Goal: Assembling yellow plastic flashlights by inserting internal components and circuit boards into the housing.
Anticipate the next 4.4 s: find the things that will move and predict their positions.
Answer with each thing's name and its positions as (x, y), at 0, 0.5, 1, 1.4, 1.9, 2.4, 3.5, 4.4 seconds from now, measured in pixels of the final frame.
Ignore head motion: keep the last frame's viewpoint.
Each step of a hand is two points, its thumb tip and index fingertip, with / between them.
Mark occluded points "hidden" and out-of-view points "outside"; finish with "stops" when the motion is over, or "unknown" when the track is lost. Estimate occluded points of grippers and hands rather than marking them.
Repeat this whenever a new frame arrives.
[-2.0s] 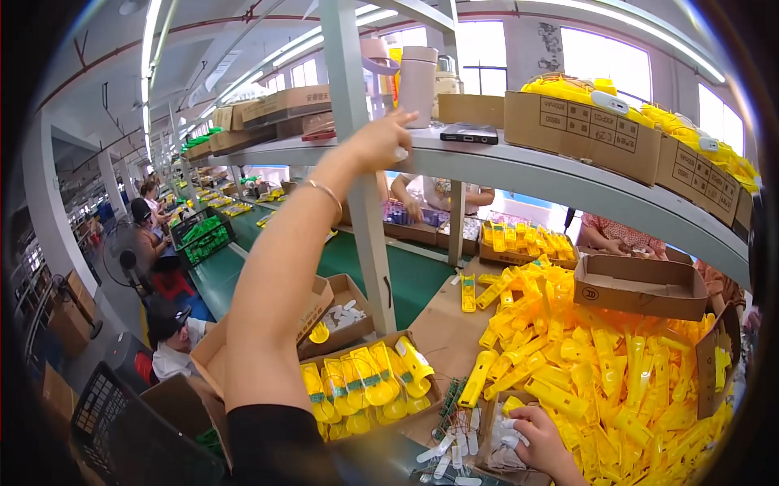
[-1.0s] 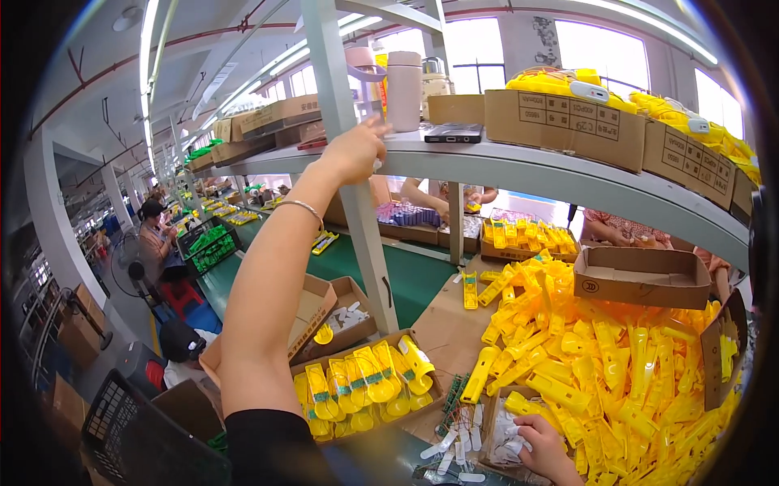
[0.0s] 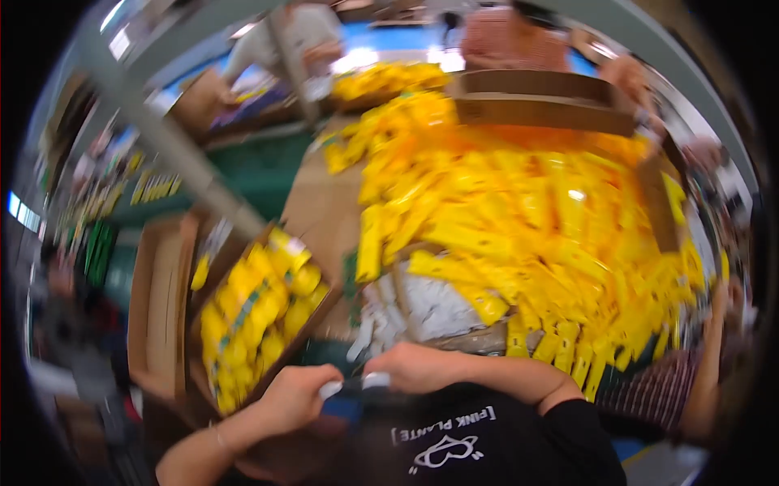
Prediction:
clear plastic strip: hidden (344, 414) (327, 410) (330, 400) (350, 410) hidden hidden hidden
yellow flashlight housing: (370, 243) (370, 243) (370, 243) (370, 243) (370, 243) (370, 243) (370, 243) (370, 226)
left hand: (328, 391)/(341, 382) (349, 438)/(353, 435) (341, 433)/(340, 428) (341, 416)/(339, 411) (360, 422)/(358, 418) (345, 381)/(345, 373) (348, 393)/(348, 394) (376, 250)/(362, 232)
right hand: (388, 382)/(370, 377) (387, 391)/(375, 388) outside outside (342, 390)/(318, 369) (358, 379)/(323, 357) (345, 395)/(325, 373) (465, 257)/(455, 240)

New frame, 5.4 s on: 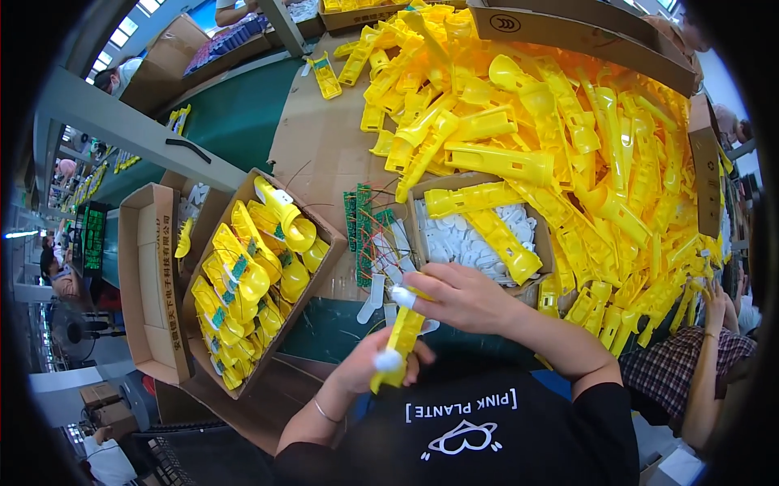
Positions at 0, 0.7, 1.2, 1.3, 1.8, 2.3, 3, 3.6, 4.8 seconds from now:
yellow flashlight housing: (402, 340) (410, 279) (397, 279) (400, 275) (408, 262) (395, 278) (326, 293) (336, 287) (356, 256)
small green circuit board with wires: hidden hidden hidden hidden hidden hidden (383, 241) (395, 280) (367, 298)
small white plastic switch piece: hidden hidden hidden hidden (455, 262) (410, 301) (354, 321) (373, 312) (347, 302)
left hand: (395, 353)/(421, 326) (437, 305)/(431, 287) (417, 301)/(398, 265) (423, 301)/(395, 260) (443, 307)/(392, 246) (425, 319)/(382, 263) (369, 321)/(336, 283) (388, 312)/(345, 269) (343, 293)/(367, 261)
right hand: (431, 304)/(414, 284) (461, 229)/(455, 218) (464, 229)/(462, 223) (467, 231)/(465, 225) (458, 266)/(453, 248) (417, 304)/(422, 283) (398, 235)/(392, 227) (410, 274)/(408, 263) (393, 299)/(383, 292)

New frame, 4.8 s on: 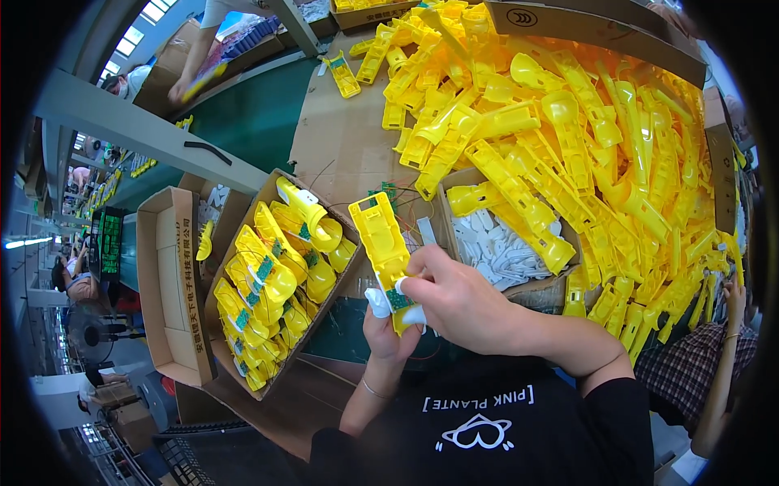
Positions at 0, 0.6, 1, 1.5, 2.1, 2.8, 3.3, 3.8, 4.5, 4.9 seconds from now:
yellow flashlight housing: (386, 255) (401, 250) (413, 260) (380, 248) (398, 248) (407, 257) (442, 286) (439, 312) (216, 282) (229, 288)
small green circuit board with wires: (398, 298) (418, 293) (429, 314) (402, 285) (415, 295) (431, 294) (432, 324) (432, 352) (238, 310) hidden
small white plastic switch piece: (376, 301) (402, 287) (406, 312) (377, 289) (396, 293) (418, 307) (434, 324) (417, 345) hidden hidden
left hand: (372, 292)/(396, 260) (406, 300)/(410, 262) (432, 315)/(422, 280) (403, 288)/(402, 256) (436, 298)/(423, 260) (452, 302)/(427, 276) (452, 324)/(434, 279) (438, 362)/(435, 297) (258, 310)/(227, 290) (393, 299)/(368, 260)
right hand: (424, 298)/(414, 291) (442, 306)/(435, 292) (446, 318)/(444, 281) (445, 337)/(427, 303) (458, 285)/(468, 262) (448, 320)/(451, 304) (462, 266)/(454, 239) (456, 263)/(448, 244) (415, 254)/(404, 231) (521, 205)/(521, 169)

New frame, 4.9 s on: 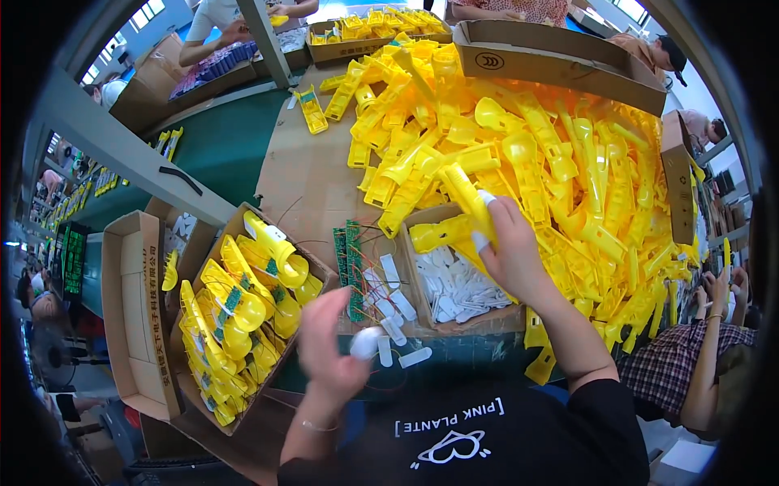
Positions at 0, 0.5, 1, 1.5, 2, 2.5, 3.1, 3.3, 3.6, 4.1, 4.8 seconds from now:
yellow flashlight housing: (469, 203) (381, 288) (387, 294) (365, 321) (327, 335) (299, 353) (407, 287) (424, 296) (434, 299) (410, 309) (302, 382)
bunch of wired green circuit boards: (355, 270) (355, 270) (355, 270) (355, 270) (353, 277) (358, 256) (503, 351) (488, 370) (477, 375) (477, 375) (522, 280)
small white plastic switch piece: hidden hidden (416, 310) (384, 339) (346, 353) (324, 371) (416, 312) (430, 319) (439, 328) (417, 332) (315, 394)
left hand: (361, 336)/(336, 299) (396, 319)/(390, 289) (398, 333)/(387, 291) (399, 356)/(358, 307) (354, 359)/(332, 333) (338, 375)/(316, 341) (424, 325)/(421, 289) (441, 332)/(436, 297) (451, 336)/(446, 304) (430, 341)/(424, 311) (326, 401)/(318, 371)
right hand: (479, 241)/(480, 208) (466, 282)/(459, 275) (422, 319)/(419, 312) (390, 347)/(394, 342) (364, 243)/(347, 234) (417, 212)/(404, 200) (519, 358)/(527, 335) (502, 367)/(505, 350) (506, 355)/(508, 346) (513, 357)/(511, 349) (527, 322)/(537, 297)

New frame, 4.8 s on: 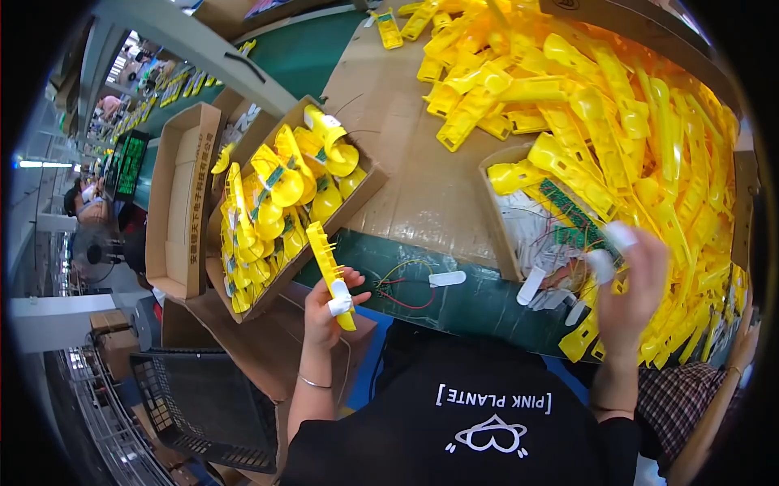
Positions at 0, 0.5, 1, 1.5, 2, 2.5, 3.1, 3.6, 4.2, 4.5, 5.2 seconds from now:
yellow flashlight housing: (329, 273) (351, 268) (433, 215) (434, 186) (432, 187) (442, 189) (462, 191) (455, 223) (453, 225) (464, 216) (485, 219)
small green circuit board with wires: (385, 287) (411, 273) (483, 223) (441, 224) (434, 227) (439, 236) (456, 243) (453, 271) (450, 273) (459, 264) hidden
small white plastic switch piece: (338, 289) (365, 293) (454, 260) hidden hidden hidden (442, 240) (431, 266) (430, 267) (438, 258) (452, 268)
left hand: (346, 299)/(349, 267) (377, 303)/(378, 260) (463, 264)/(447, 204) (404, 219)/(438, 199) (404, 218)/(437, 198) (416, 233)/(447, 211) (468, 257)/(465, 214) (465, 274)/(461, 240) (467, 280)/(466, 246) (468, 275)/(465, 232) (475, 284)/(468, 229)
right hand: (578, 265)/(595, 234) (428, 275)/(421, 258) (493, 225)/(497, 206) (453, 232)/(464, 222) (453, 243)/(451, 221) (461, 259)/(460, 237) (479, 265)/(481, 243) (474, 277)/(478, 250) (473, 278)/(481, 252) (476, 270)/(485, 244) (462, 276)/(486, 231)

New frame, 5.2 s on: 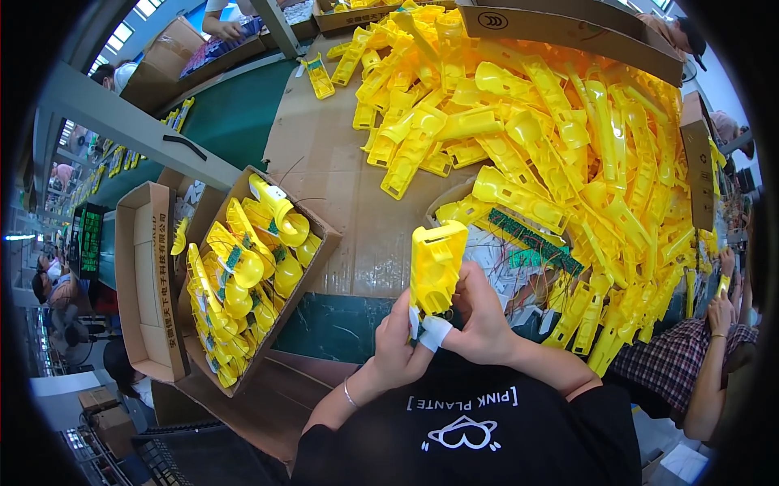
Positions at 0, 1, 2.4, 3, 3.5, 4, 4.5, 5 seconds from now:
yellow flashlight housing: (436, 270) (402, 254) (377, 249) (387, 256) (415, 282) (423, 300) (233, 233) (221, 194)
yellow flashlight housing: (411, 154) (411, 154) (411, 154) (411, 154) (411, 154) (411, 154) (411, 154) (406, 177)
small green circuit board with wires: hidden (401, 300) (398, 297) (402, 296) (409, 321) (412, 338) (241, 248) (222, 193)
small white plastic switch piece: (414, 321) hidden (381, 302) (389, 308) (396, 318) (402, 329) hidden hidden
left hand: (439, 329)/(421, 282) (371, 295)/(404, 268) (418, 305)/(401, 269) (419, 308)/(394, 278) (422, 332)/(411, 280) (421, 348)/(422, 288) (252, 256)/(221, 232) (401, 235)/(386, 202)
right hand: (425, 327)/(439, 282) (425, 319)/(424, 303) (417, 324)/(423, 294) (421, 320)/(427, 297) (453, 253)/(435, 222) (443, 280)/(423, 234) (335, 249)/(327, 228) (430, 156)/(404, 127)

